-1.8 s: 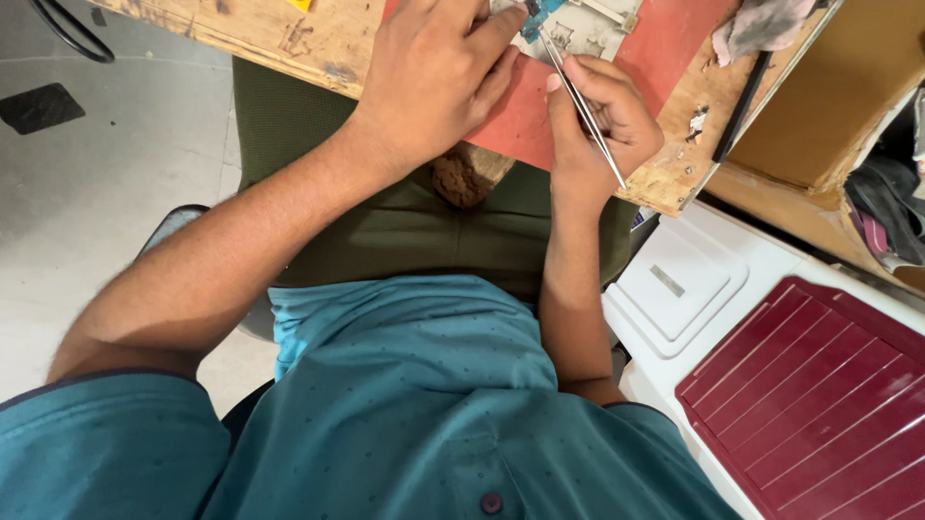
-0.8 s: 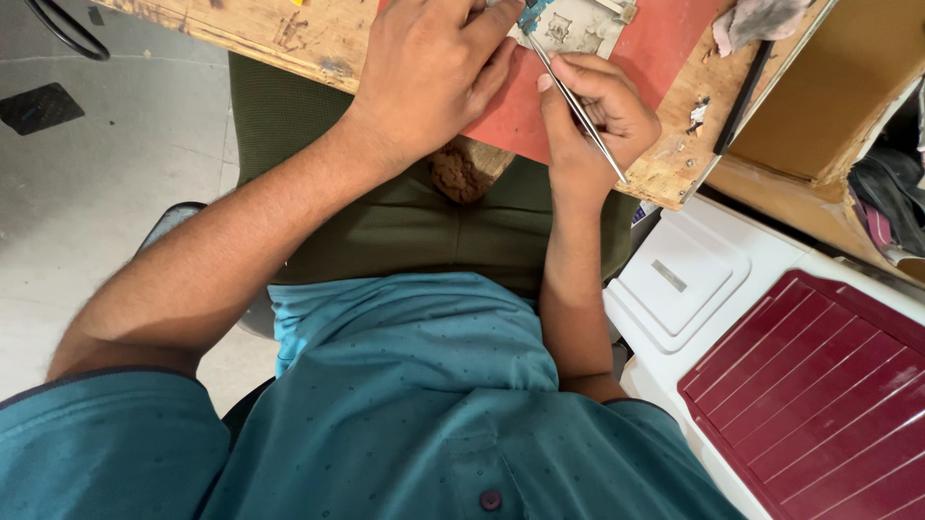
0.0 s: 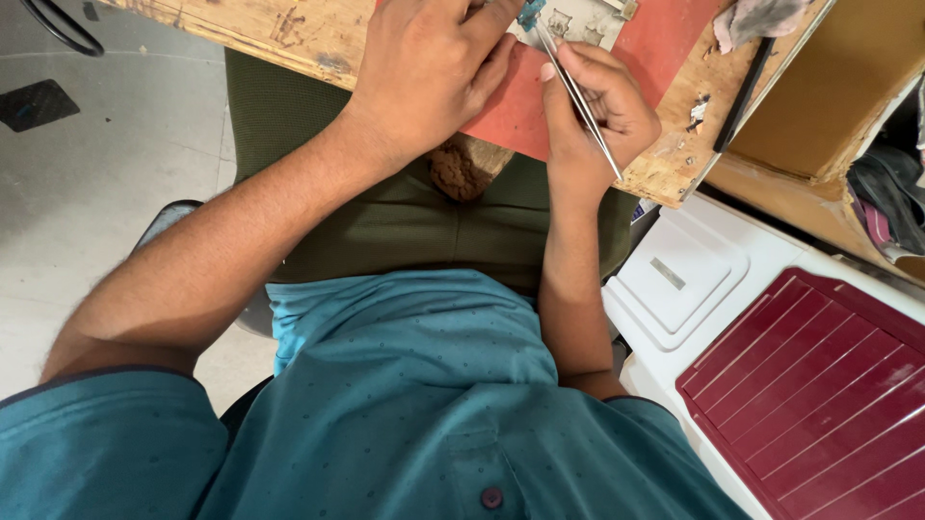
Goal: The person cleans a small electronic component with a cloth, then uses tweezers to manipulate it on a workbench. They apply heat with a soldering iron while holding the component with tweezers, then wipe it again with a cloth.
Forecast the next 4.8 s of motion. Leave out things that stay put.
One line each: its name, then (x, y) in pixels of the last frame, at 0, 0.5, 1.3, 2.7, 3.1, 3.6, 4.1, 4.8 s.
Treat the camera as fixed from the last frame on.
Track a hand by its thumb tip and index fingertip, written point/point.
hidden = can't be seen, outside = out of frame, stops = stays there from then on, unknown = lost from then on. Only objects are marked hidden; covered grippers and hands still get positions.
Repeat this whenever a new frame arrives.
metal tweezers: (580, 101) (580, 102) (578, 105) (578, 103) (576, 106) (576, 105) (579, 104) (734, 90)
left hand: (501, 43)/(512, 0) (499, 44)/(508, 6) (493, 47)/(503, 12) (494, 46)/(500, 15) (493, 44)/(500, 12) (499, 42)/(504, 10) (499, 43)/(508, 5) (508, 47)/(517, 7)
right hand: (551, 69)/(564, 54) (549, 64)/(562, 51) (546, 65)/(557, 52) (549, 66)/(560, 52) (546, 71)/(557, 58) (546, 70)/(558, 59) (548, 67)/(561, 55) (733, 42)/(755, 34)

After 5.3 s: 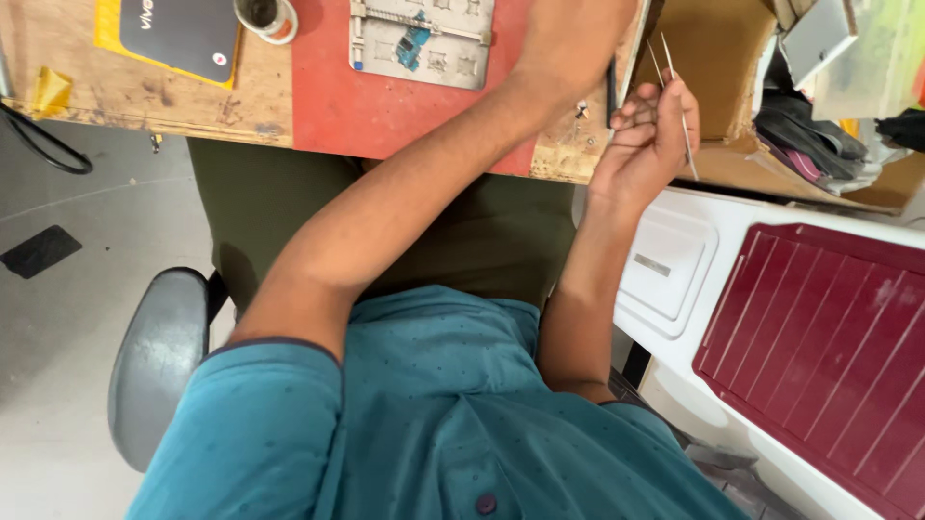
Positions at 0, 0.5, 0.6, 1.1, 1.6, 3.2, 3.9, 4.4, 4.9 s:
metal tweezers: (678, 108) (651, 115) (637, 119) (550, 149) (556, 131) hidden (559, 44) stops
stained pink cloth: (592, 28) (613, 41) (620, 44) (523, 113) (362, 89) outside stops
black hot air soldering gun: hidden hidden hidden hidden hidden hidden hidden (97, 219) (320, 177)
right hand: (681, 90)/(668, 80) (673, 114)/(659, 84) (670, 123)/(649, 87) (572, 146)/(547, 126) (567, 144)/(548, 127) (585, 37)/(595, 53) (586, 40)/(613, 25) (237, 264)/(172, 263) (324, 153)/(291, 119)

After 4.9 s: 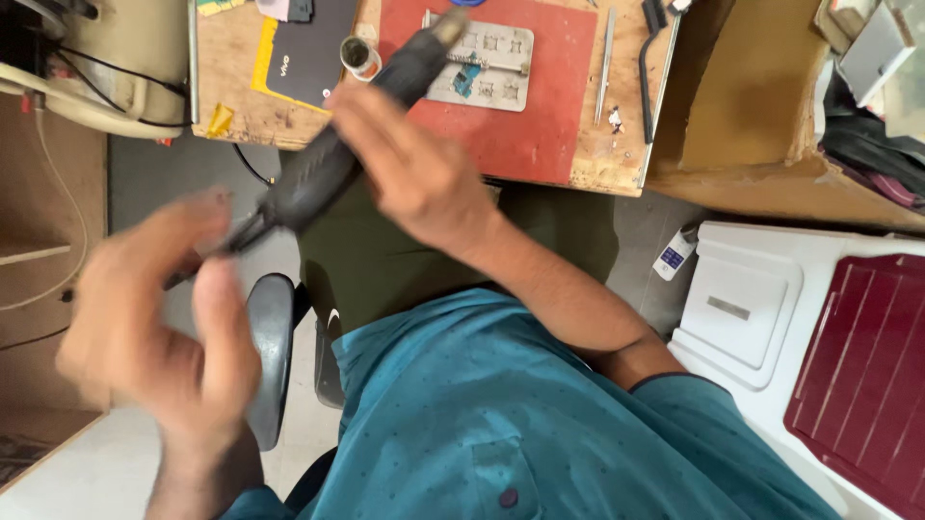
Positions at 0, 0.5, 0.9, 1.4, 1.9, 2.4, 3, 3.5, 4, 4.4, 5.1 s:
metal tweezers: (604, 65) (604, 65) (604, 65) (615, 88) (581, 87) (568, 114) (555, 148) (620, 133) (606, 136) (602, 112) (613, 100)
black hot air soldering gun: (354, 133) (430, 31) (335, 171) (324, 84) (333, 64) (341, 43) (324, 48) (315, 61) (320, 77) stops
left hand: (264, 253)/(256, 224) (433, 226)/(400, 153) (439, 135)/(401, 104) (422, 106)/(386, 75) (328, 36)/(321, 38) (276, 40)/(318, 43) (290, 34)/(338, 29) (282, 52)/(329, 49) (285, 64)/(341, 79) (307, 57)/(350, 78) (311, 52)/(352, 72)
right hand: (367, 128)/(335, 88) (442, 68)/(499, 15) (446, 190)/(465, 146) (624, 71)/(631, 74) (586, 83)/(580, 73) (541, 86)/(536, 84) (507, 115)/(509, 95) (584, 90)/(583, 80) (568, 108)/(575, 99) (550, 84)/(554, 85) (565, 80)/(567, 82)

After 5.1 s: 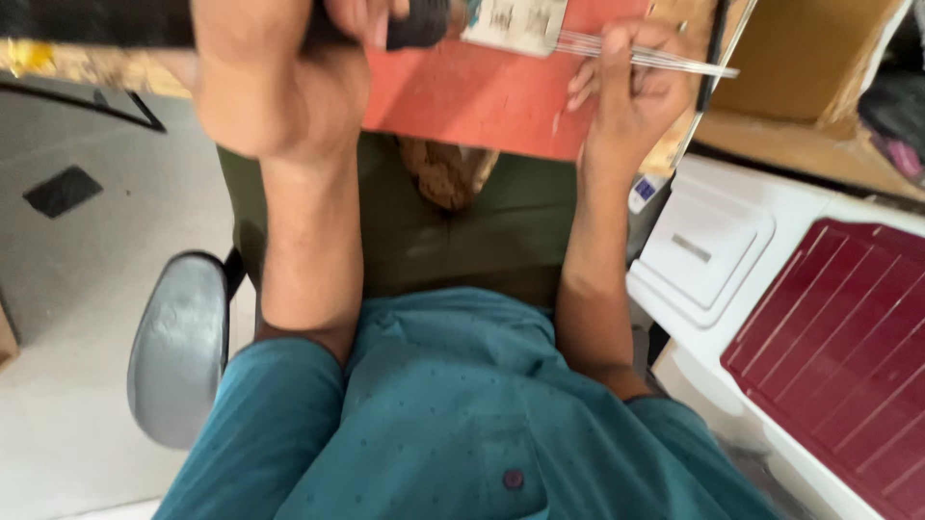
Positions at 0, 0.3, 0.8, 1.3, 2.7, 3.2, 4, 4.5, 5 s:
metal tweezers: (643, 58) (642, 61) (641, 62) (629, 71) (565, 74) (558, 70) stops
black hot air soldering gun: (275, 20) outside (230, 0) outside outside outside stops
left hand: outside/(336, 18) outside/(344, 7) (246, 28)/outside outside outside outside outside/(358, 4) outside outside
right hand: (615, 40)/(613, 40) (614, 37)/(609, 42) (613, 39)/(608, 44) (588, 51)/(599, 42) (529, 54)/(545, 48) (523, 51)/(537, 45) stops

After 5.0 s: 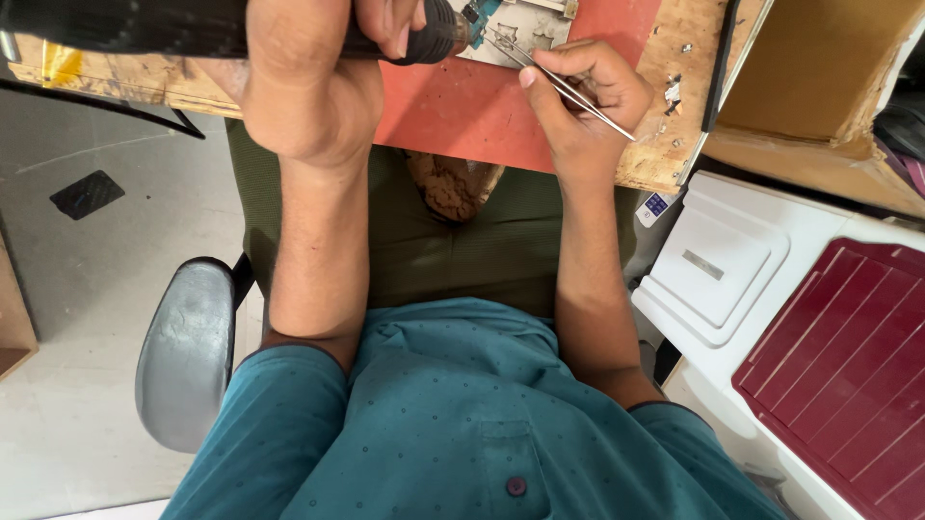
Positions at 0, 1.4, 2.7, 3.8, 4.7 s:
black hot air soldering gun: (253, 25) (271, 16) (285, 9) stops
left hand: outside/(368, 23) outside/(378, 9) outside/(380, 2) outside/(385, 9) outside/(386, 10)

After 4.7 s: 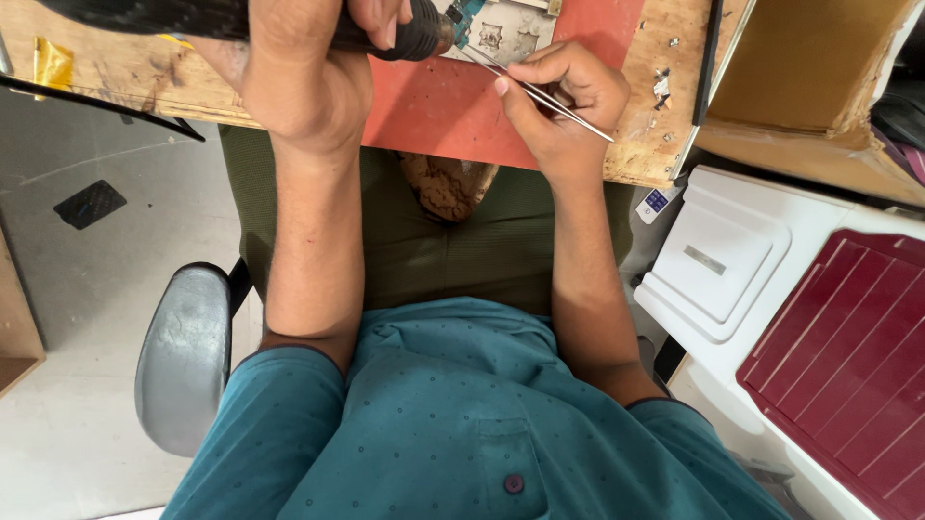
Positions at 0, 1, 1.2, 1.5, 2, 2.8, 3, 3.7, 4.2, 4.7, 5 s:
left hand: outside/(363, 11) outside/(357, 14) outside/(359, 12) outside/(358, 9) outside/(355, 11) outside/(351, 12) outside/(354, 15) outside/(346, 6) outside/(344, 3) outside/(349, 1) outside/(356, 9)

